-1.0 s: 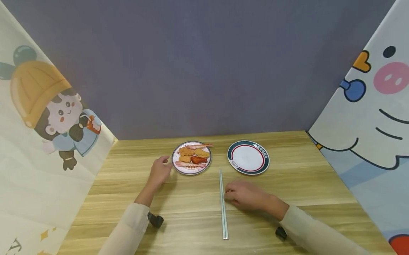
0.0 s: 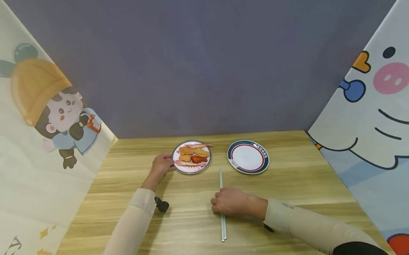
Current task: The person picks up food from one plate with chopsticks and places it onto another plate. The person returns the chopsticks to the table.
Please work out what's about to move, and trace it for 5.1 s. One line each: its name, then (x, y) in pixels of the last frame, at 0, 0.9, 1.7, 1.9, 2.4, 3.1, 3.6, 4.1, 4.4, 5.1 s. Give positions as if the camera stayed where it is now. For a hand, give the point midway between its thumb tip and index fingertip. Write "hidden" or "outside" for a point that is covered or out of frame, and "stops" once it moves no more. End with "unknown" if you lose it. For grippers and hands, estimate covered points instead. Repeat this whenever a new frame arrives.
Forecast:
pale green chopsticks: (222, 206) (222, 204) (226, 173) (228, 173) (232, 174) (232, 174) (228, 176) (228, 176) (230, 177) (231, 182)
right hand: (220, 212) (222, 207) (230, 181) (229, 180) (228, 183) (227, 184) (227, 183) (226, 184) (227, 186) (228, 189)

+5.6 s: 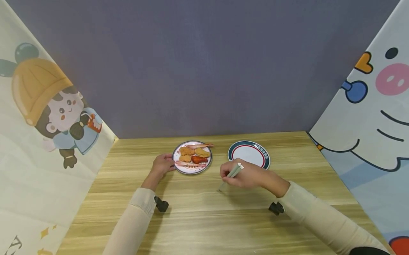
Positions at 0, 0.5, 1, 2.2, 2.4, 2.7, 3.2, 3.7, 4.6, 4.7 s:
pale green chopsticks: (230, 176) (234, 154) (225, 150) (215, 156) (216, 155) (218, 154) (222, 152) (234, 148) (263, 148) (265, 149)
pink crab leg: (190, 164) (190, 164) (190, 164) (190, 164) (190, 164) (192, 163) (194, 158) (202, 152) (233, 149) (235, 150)
right hand: (226, 181) (228, 155) (224, 147) (212, 154) (213, 153) (216, 151) (225, 147) (238, 143) (266, 143) (268, 145)

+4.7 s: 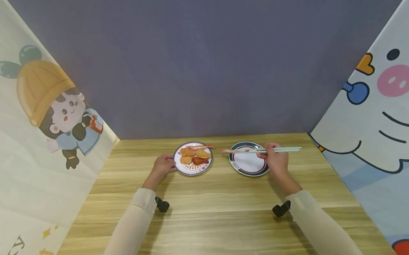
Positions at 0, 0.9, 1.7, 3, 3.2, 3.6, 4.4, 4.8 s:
pale green chopsticks: (266, 150) (272, 155) (262, 153) (228, 154) (228, 154) (228, 155) stops
pink crab leg: (235, 151) (245, 164) stops
right hand: (268, 146) (275, 151) (261, 148) (227, 150) (227, 149) (227, 150) (223, 152) (223, 150)

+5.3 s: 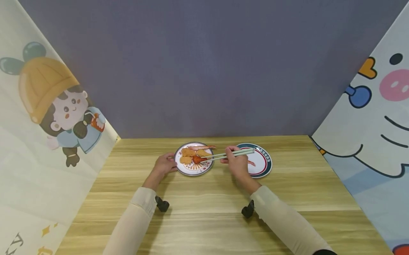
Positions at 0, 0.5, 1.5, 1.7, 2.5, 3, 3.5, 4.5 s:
pale green chopsticks: (228, 155) (231, 154) (260, 157) (265, 157) (278, 160) (277, 161) (269, 159) (247, 154)
red-brown chicken drumstick: (198, 159) (200, 158) (223, 155) (228, 154) (241, 155) (244, 162) stops
right hand: (227, 150) (233, 149) (262, 151) (268, 152) (281, 155) (280, 156) (272, 154) (249, 149)

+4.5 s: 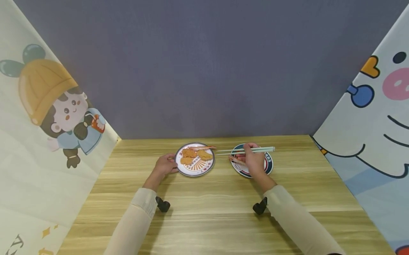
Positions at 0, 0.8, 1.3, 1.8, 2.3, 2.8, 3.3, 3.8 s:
pale green chopsticks: (245, 151) (236, 151) (233, 151) (231, 151) (231, 153) (232, 152) (235, 152) (242, 153)
right hand: (247, 146) (237, 146) (236, 145) (233, 146) (233, 147) (234, 147) (238, 147) (246, 147)

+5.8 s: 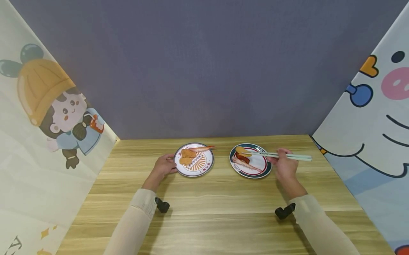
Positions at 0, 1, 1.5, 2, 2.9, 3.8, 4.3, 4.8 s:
pale green chopsticks: (277, 155) (285, 156) (280, 156) (271, 154) (246, 154) (225, 153) (217, 154) (209, 156)
right hand: (282, 150) (289, 152) (282, 152) (273, 149) (246, 150) (222, 149) (212, 148) (204, 151)

